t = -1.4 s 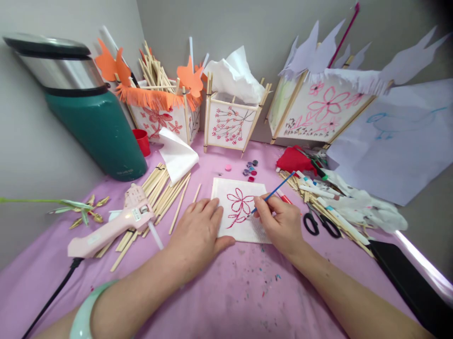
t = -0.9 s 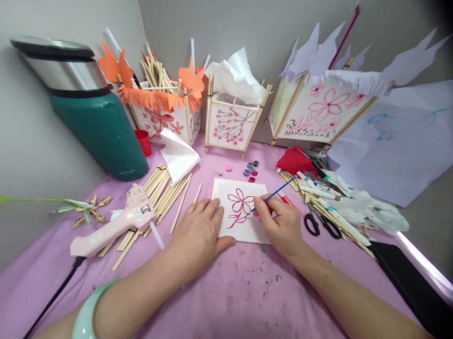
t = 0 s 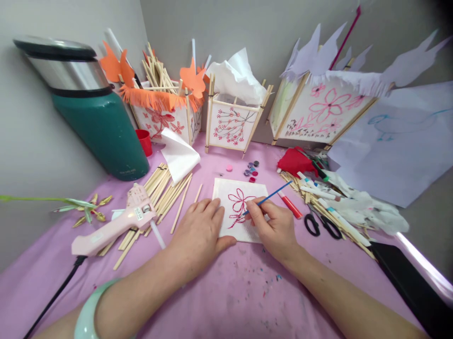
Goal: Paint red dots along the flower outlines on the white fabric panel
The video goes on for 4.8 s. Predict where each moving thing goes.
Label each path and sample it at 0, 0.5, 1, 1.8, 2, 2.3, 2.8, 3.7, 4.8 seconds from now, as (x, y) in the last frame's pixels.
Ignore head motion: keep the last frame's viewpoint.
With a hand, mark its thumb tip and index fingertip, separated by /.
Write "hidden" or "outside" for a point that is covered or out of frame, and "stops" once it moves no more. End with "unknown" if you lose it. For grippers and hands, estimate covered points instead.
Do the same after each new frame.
thin blue paintbrush: (265, 200) (264, 200) (268, 197) (273, 196) (276, 196) (273, 197) (268, 198) (278, 195) (284, 190)
left hand: (235, 239)/(226, 212) (235, 239)/(226, 213) (235, 238)/(226, 212) (235, 238)/(226, 213) (235, 238)/(226, 213) (235, 238)/(225, 212) (235, 239)/(225, 213) (235, 240)/(226, 214) (232, 233)/(228, 239)
right hand: (249, 205)/(250, 218) (249, 206)/(249, 219) (254, 203)/(255, 217) (257, 202)/(256, 213) (259, 201)/(258, 212) (257, 202)/(258, 214) (252, 204)/(252, 217) (261, 197)/(259, 208) (278, 186)/(272, 196)

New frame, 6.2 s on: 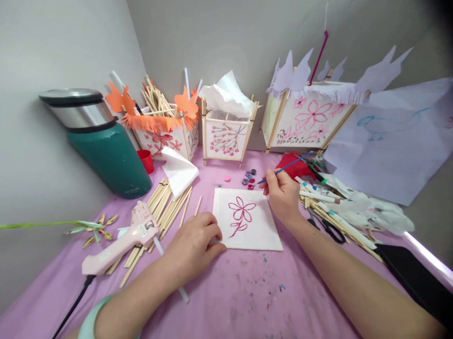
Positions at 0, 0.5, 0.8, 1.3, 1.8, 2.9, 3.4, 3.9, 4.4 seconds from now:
thin blue paintbrush: (277, 171) (248, 195) (244, 201) (242, 201) (236, 203) (236, 203) (235, 204) (237, 203) (243, 198)
right hand: (268, 171)/(265, 182) (238, 205)/(243, 218) (235, 209)/(239, 221) (233, 211)/(242, 223) (227, 214)/(236, 226) (228, 214)/(239, 227) (226, 213)/(230, 225) (227, 213)/(232, 225) (234, 206)/(241, 219)

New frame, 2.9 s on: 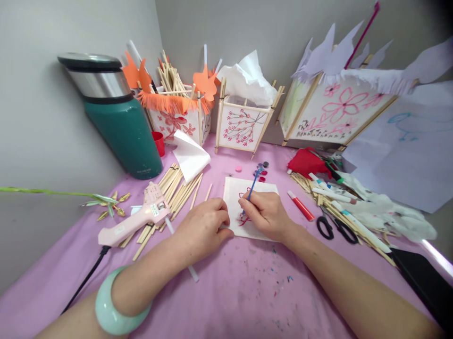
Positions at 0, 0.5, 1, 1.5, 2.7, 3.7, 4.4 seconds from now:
thin blue paintbrush: (251, 191) (249, 193) (251, 192) (259, 187) (252, 192) (297, 163) (284, 173)
right hand: (242, 202)/(252, 215) (239, 201)/(242, 213) (241, 201)/(245, 214) (249, 195)/(255, 208) (242, 200)/(243, 211) (285, 164)/(280, 169) (270, 180)/(268, 193)

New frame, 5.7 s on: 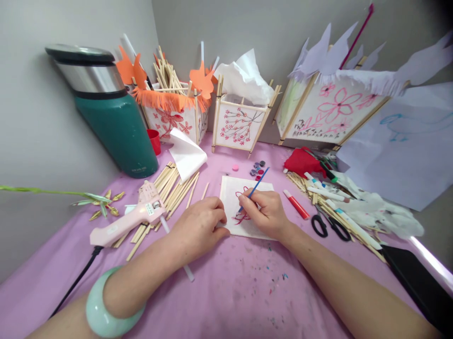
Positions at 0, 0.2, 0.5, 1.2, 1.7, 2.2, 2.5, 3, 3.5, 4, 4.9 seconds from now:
thin blue paintbrush: (253, 191) (252, 191) (251, 191) (279, 172) (290, 162) (293, 164) (265, 183) (255, 189) stops
right hand: (242, 199)/(244, 212) (241, 199)/(242, 212) (240, 199)/(242, 212) (266, 174)/(264, 186) (277, 164)/(272, 172) (280, 164)/(275, 172) (252, 189)/(253, 203) (244, 197)/(247, 212) (241, 198)/(248, 213) (241, 199)/(245, 213) (244, 197)/(251, 212)

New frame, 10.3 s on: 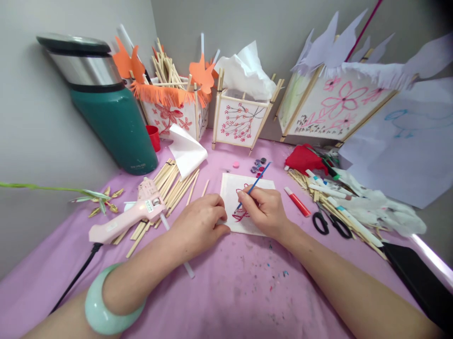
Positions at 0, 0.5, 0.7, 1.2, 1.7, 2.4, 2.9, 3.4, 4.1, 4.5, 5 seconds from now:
thin blue paintbrush: (252, 187) (252, 188) (252, 187) (254, 187) (315, 154) (282, 163) (302, 158) (269, 192) (260, 194) (263, 191) (258, 193)
left hand: (228, 226)/(226, 224) (228, 226)/(226, 224) (228, 226)/(226, 224) (228, 227)/(226, 225) (227, 225)/(229, 211) (229, 226)/(230, 216) (227, 227)/(230, 219) stops
right hand: (241, 195)/(246, 210) (243, 194)/(251, 210) (243, 195)/(253, 210) (244, 193)/(252, 210) (299, 154)/(289, 160) (273, 166)/(268, 172) (288, 160)/(281, 168) (253, 200)/(256, 217) (247, 202)/(250, 216) (248, 199)/(247, 210) (245, 199)/(246, 214)

